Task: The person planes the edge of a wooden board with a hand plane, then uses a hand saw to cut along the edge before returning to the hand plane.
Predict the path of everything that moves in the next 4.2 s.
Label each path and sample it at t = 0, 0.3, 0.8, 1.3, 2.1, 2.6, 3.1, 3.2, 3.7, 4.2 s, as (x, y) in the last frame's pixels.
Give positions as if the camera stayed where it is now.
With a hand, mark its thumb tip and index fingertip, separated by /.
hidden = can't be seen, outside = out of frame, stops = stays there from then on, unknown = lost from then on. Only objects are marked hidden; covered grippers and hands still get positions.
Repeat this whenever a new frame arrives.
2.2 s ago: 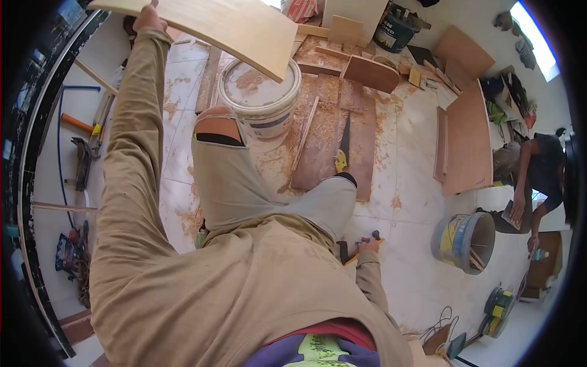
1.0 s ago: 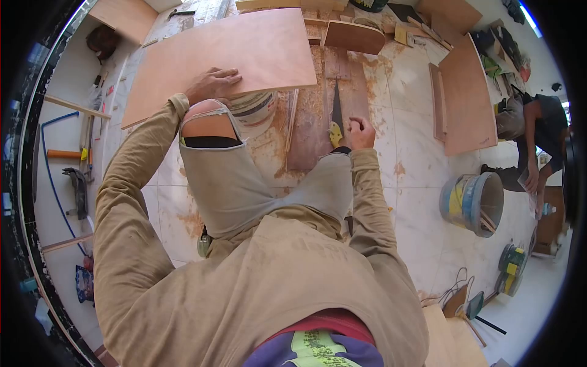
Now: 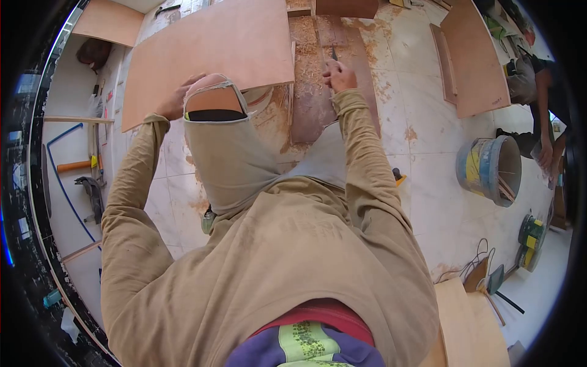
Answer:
hand saw with yellow handle: (334, 55) (334, 55) outside outside hidden outside outside outside outside outside
left hand: (202, 99)/(211, 88) (240, 35)/(243, 26) unknown
right hand: (329, 67)/(326, 69) (355, 116)/(357, 114) unknown

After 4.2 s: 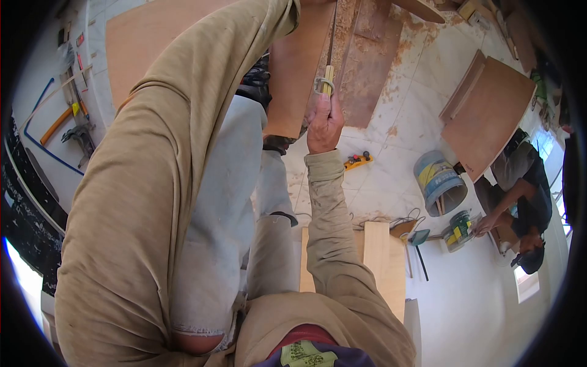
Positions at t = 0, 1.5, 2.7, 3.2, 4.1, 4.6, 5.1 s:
hand saw with yellow handle: (329, 61) (332, 49) (337, 11) (335, 41) (338, 16) (338, 16) (334, 34)
right hand: (325, 93)/(325, 81) (329, 80)/(328, 72) (333, 36)/(333, 35) (333, 71)/(325, 72) (334, 47)/(328, 44) (336, 43)/(327, 47) (331, 63)/(327, 57)

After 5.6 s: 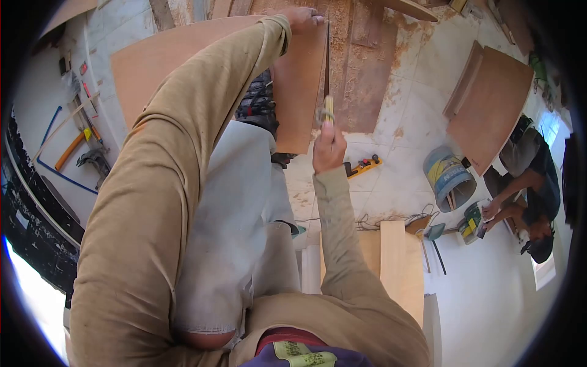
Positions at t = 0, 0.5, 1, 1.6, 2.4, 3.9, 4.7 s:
hand saw with yellow handle: (327, 84) (328, 94) (326, 98) (330, 66) (331, 40) (328, 87) (328, 81)
right hand: (328, 109)/(323, 103) (329, 116)/(321, 112) (328, 117)/(323, 110) (330, 94)/(325, 91) (333, 69)/(325, 67) (328, 111)/(321, 107) (328, 100)/(322, 94)

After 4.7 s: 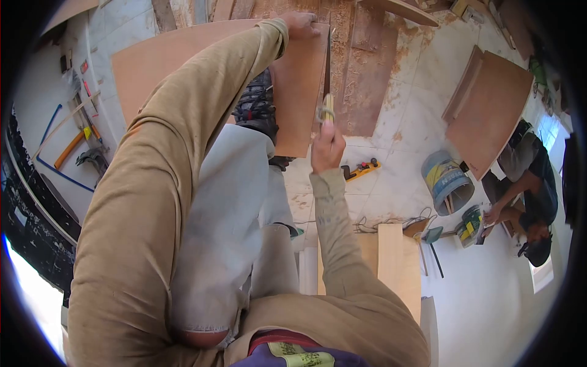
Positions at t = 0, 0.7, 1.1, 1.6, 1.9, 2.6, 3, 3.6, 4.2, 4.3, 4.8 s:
hand saw with yellow handle: (327, 86) (333, 26) (332, 37) (334, 31) (330, 64) (333, 27) (333, 36) (332, 42) (327, 102) (327, 89) (327, 102)
left hand: (319, 32)/(314, 18) (315, 37)/(310, 23) (312, 38)/(308, 24) (315, 36)/(311, 22) (319, 36)/(313, 22) (313, 42)/(310, 20) (310, 39)/(312, 15) (298, 55)/(310, 17) stops
right hand: (327, 105)/(321, 99) (332, 54)/(326, 57) (329, 74)/(324, 68) (332, 57)/(331, 50) (332, 84)/(326, 81) (333, 50)/(323, 56) (331, 62)/(325, 63) (329, 73)/(324, 70) (330, 125)/(320, 125) (329, 111)/(322, 108) (327, 131)/(323, 121)

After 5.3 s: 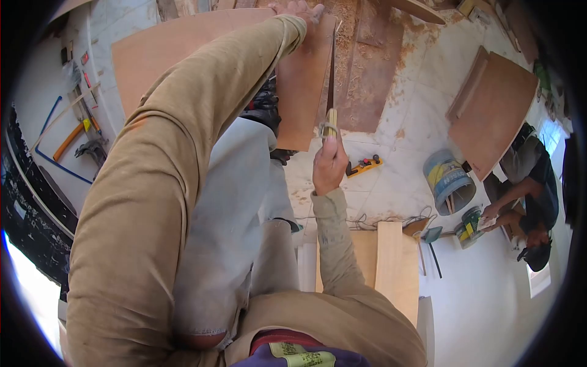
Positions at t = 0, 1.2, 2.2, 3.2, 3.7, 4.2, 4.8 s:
hand saw with yellow handle: (331, 96) (340, 18) (338, 39) (330, 92) (329, 96) (331, 81) (331, 91)
left hand: (307, 45)/(316, 10) (307, 43)/(316, 9) (311, 28)/(314, 11) (315, 18)/(313, 11) (308, 42)/(318, 9) (317, 23)/(312, 10) (318, 22)/(314, 14)
right hand: (332, 121)/(329, 111) (338, 45)/(333, 47) (338, 70)/(328, 76) (331, 110)/(325, 103) (331, 111)/(327, 103) (332, 103)/(326, 98) (333, 118)/(325, 111)

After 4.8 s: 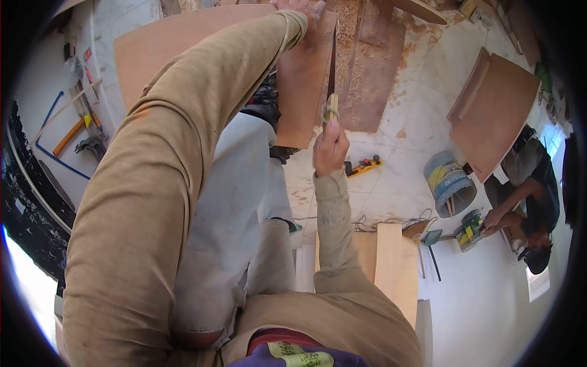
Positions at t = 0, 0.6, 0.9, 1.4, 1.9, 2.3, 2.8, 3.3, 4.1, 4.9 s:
hand saw with yellow handle: (332, 86) (330, 95) (334, 61) (332, 79) (331, 95) (333, 66) (332, 84) (329, 103) (338, 28) (330, 104)
left hand: (319, 19)/(316, 11) (319, 16)/(316, 10) (315, 31)/(316, 11) (314, 36)/(319, 4) (317, 36)/(319, 5) (310, 45)/(319, 9) (319, 23)/(317, 9) (317, 12)/(314, 7) (317, 19)/(316, 9) (321, 18)/(318, 6)
right hand: (333, 114)/(326, 107) (332, 120)/(325, 112) (334, 90)/(327, 87) (332, 102)/(326, 99) (331, 117)/(330, 105) (332, 98)/(330, 89) (333, 114)/(324, 109) (333, 124)/(322, 119) (342, 41)/(330, 48) (335, 125)/(323, 126)

